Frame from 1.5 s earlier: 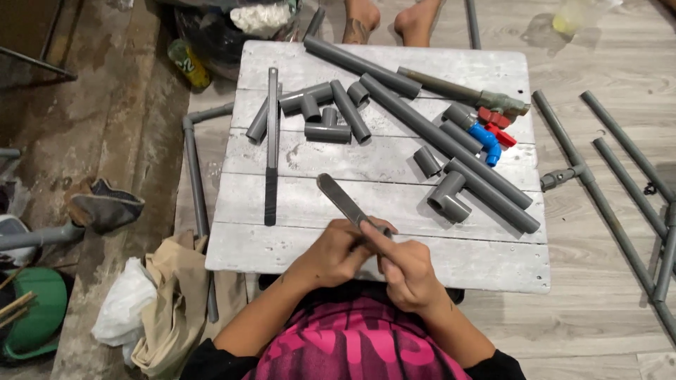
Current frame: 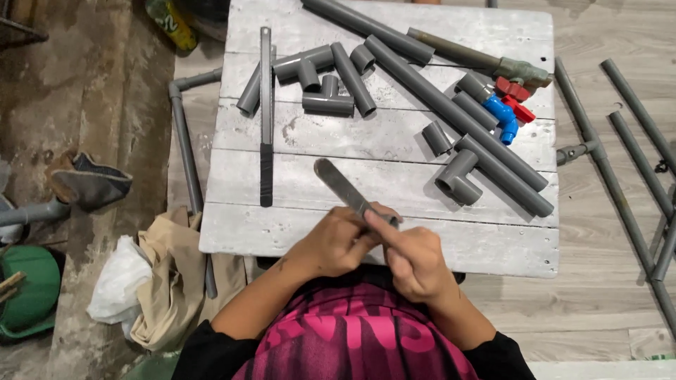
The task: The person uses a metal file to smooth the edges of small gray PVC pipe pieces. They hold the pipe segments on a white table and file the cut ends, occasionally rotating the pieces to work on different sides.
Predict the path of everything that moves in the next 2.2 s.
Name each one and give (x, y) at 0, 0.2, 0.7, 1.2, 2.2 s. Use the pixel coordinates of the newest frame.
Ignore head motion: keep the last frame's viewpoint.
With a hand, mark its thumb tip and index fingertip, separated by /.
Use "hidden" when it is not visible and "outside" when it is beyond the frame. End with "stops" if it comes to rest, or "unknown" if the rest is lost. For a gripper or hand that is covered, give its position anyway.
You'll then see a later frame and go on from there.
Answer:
flat metal file with rounded tip: (356, 201) (350, 200) (355, 188) (357, 180) (353, 176)
short gray PVC pipe piece: (382, 222) (364, 207) (356, 204) (353, 204) (351, 201)
left hand: (390, 230)/(378, 234) (370, 217)/(380, 217) (380, 220)/(368, 224) (373, 218)/(370, 218) (368, 215)/(359, 225)
right hand: (396, 247)/(370, 206) (392, 245)/(364, 207) (393, 236)/(369, 200) (394, 233)/(371, 196) (388, 234)/(365, 195)

